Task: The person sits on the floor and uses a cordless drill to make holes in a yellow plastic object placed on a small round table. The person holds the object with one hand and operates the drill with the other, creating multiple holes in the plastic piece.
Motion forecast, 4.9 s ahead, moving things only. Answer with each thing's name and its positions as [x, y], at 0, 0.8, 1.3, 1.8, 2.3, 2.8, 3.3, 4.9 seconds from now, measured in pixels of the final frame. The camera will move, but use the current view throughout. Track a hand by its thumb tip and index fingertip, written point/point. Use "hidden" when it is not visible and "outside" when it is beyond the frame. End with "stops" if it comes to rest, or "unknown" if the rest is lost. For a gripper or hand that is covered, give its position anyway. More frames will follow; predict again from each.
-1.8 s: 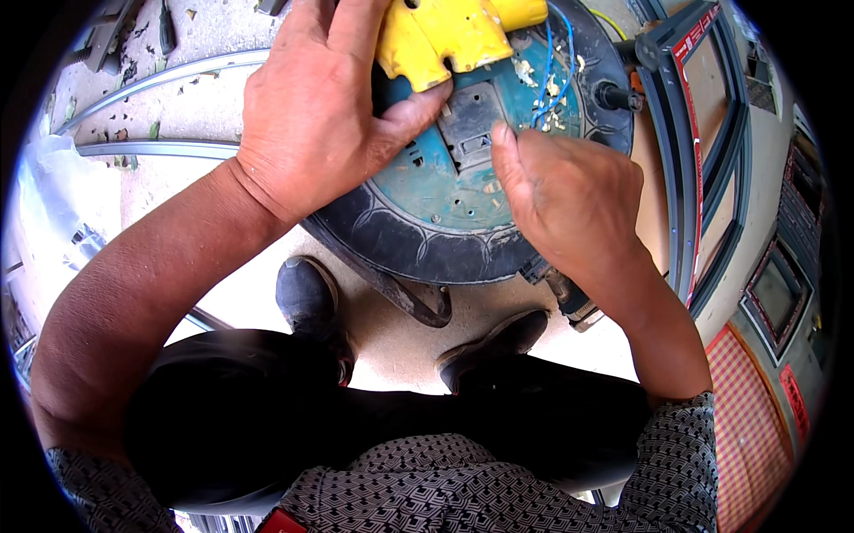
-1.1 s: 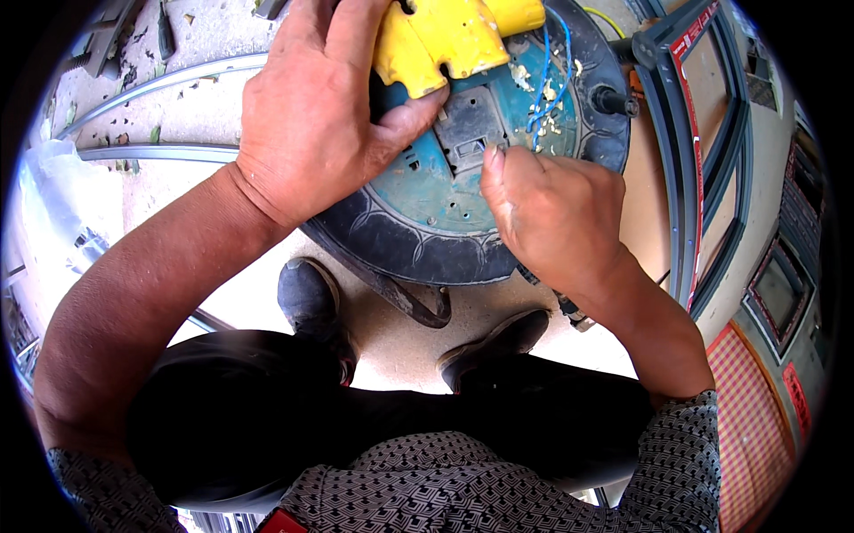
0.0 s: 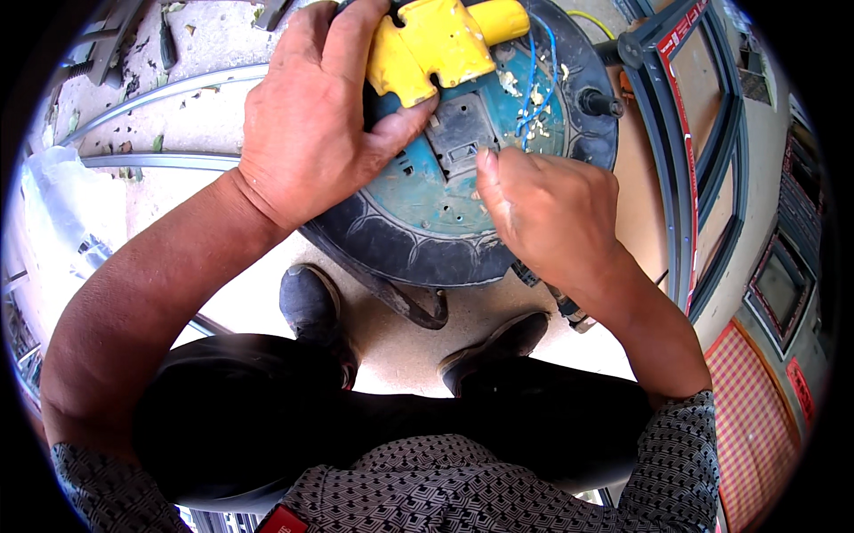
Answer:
small thin metal tool: [482, 147] [462, 165] [464, 164] [477, 162] [497, 183] [502, 182] [494, 186] [502, 182]
left hand: [418, 101]/outside [412, 104]/outside [418, 100]/outside [415, 115]/[384, 2] [422, 103]/[390, 5] [417, 103]/[379, 7] [410, 105]/[379, 7] [408, 101]/[370, 6]
right hand: [478, 164]/[510, 191] [468, 187]/[497, 198] [474, 185]/[489, 189] [479, 177]/[504, 186] [476, 176]/[505, 191] [471, 172]/[506, 185] [464, 170]/[497, 188] [478, 165]/[504, 183]

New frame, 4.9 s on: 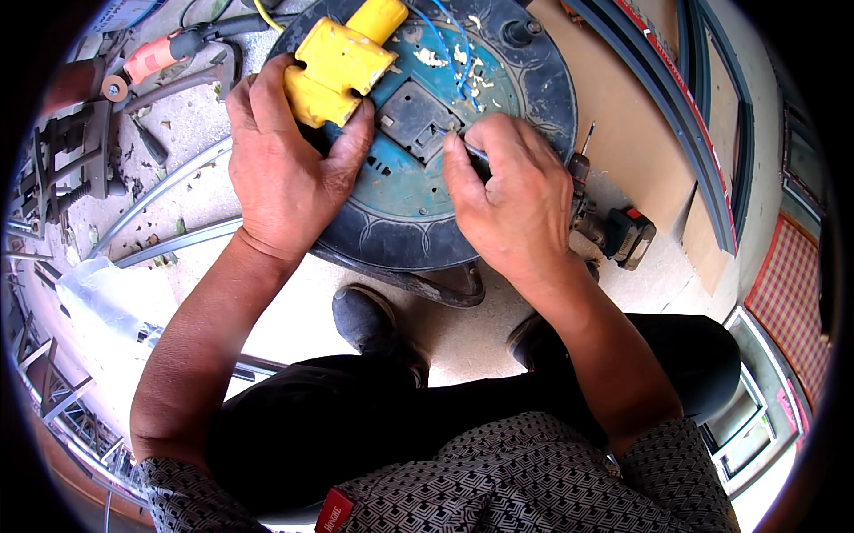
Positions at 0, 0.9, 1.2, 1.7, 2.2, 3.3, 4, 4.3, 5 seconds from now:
cordless drill: [596, 227] [596, 227] [596, 227] [596, 227] [582, 215] [672, 324] [593, 235] [578, 244] [607, 185]
small thin metal tool: [474, 151] [466, 143] [593, 136] [531, 198] [529, 198] [529, 198] hidden hidden hidden
right hand: [449, 144]/[479, 151] [451, 141]/[471, 136] [558, 113]/[569, 106] [552, 177]/[553, 168] [571, 232]/[587, 184] [622, 286]/[625, 257] [573, 239]/[570, 215] [564, 272]/[564, 225] [577, 237]/[572, 227]

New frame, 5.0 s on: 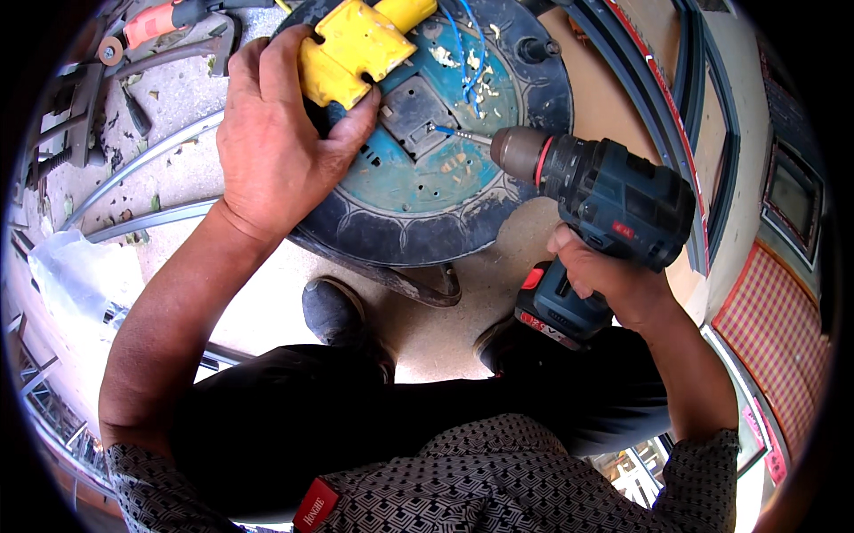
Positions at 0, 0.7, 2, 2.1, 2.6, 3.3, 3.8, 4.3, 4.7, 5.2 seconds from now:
cordless drill: [614, 200] [615, 166] [626, 135] [627, 132] [636, 132] [643, 133] [639, 155] [643, 157] [635, 158] [629, 144]
right hand: [559, 247]/[556, 236] [570, 226]/[562, 224] [577, 195]/[578, 193] [576, 189]/[574, 188] [574, 195]/[574, 191] [569, 185]/[568, 188] [572, 191]/[571, 190] [581, 193]/[578, 187] [573, 196]/[572, 189] [577, 189]/[573, 191]

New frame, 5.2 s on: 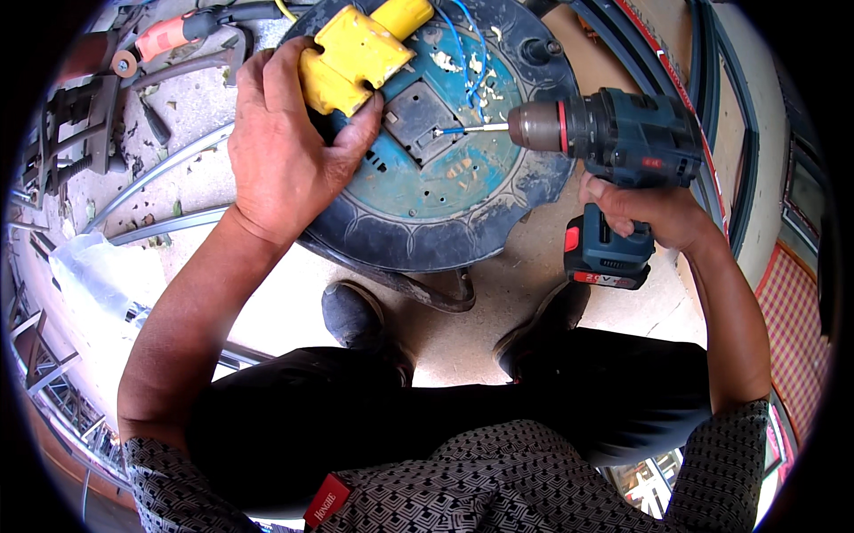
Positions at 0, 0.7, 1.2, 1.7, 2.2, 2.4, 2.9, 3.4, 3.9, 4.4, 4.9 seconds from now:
cordless drill: [630, 143] [622, 145] [654, 151] [641, 162] [628, 161] [629, 160] [617, 181] [593, 236] [612, 230] [584, 259] [594, 250]
right hand: [590, 192]/[588, 194] [580, 196]/[583, 194] [608, 198]/[606, 196] [595, 206]/[592, 202] [579, 205]/[579, 200] [578, 204]/[579, 201] [579, 228]/[578, 195] [573, 263]/[572, 204] [586, 245]/[591, 189] [575, 265]/[576, 204] [578, 266]/[580, 202]

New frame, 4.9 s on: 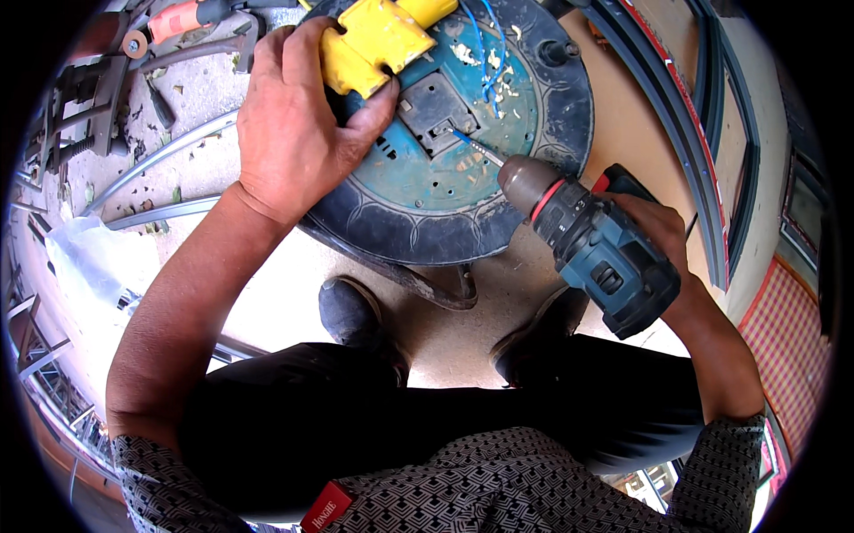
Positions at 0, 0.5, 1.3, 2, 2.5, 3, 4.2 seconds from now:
cordless drill: [600, 251] [577, 266] [571, 272] [543, 284] [522, 297] [543, 289] [498, 307]
right hand: [583, 266]/[588, 202] [564, 279]/[568, 211] [559, 279]/[565, 218] [538, 313]/[549, 240] [522, 325]/[542, 259] [507, 332]/[518, 269] [531, 288]/[535, 269]

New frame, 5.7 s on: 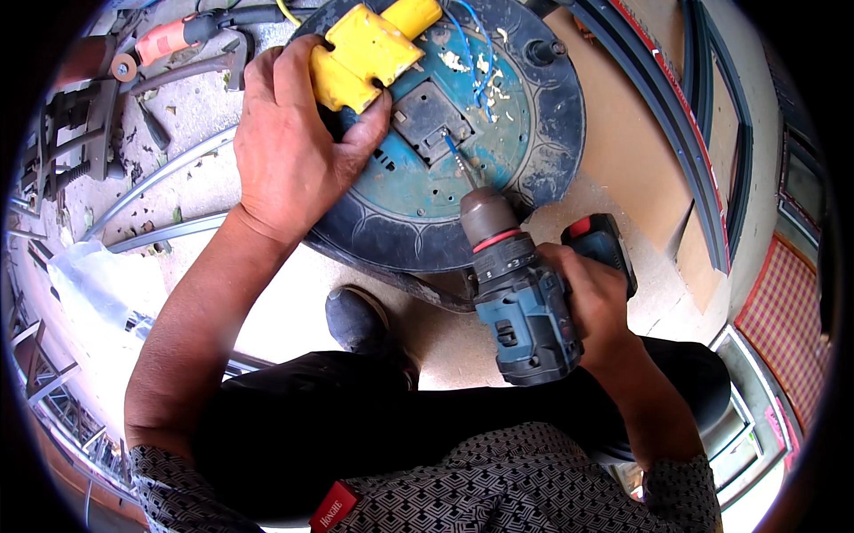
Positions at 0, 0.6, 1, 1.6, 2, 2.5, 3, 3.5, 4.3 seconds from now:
cordless drill: [526, 301] [602, 244] [624, 206] [634, 171] [636, 172] [639, 192] [630, 160] [625, 147] [623, 138]
right hand: [510, 311]/[535, 251] [550, 275]/[552, 248] [580, 245]/[567, 233] [600, 222]/[583, 213] [602, 224]/[586, 214] [596, 235]/[591, 207] [604, 217]/[586, 208] [603, 207]/[588, 202] [601, 194]/[588, 190]

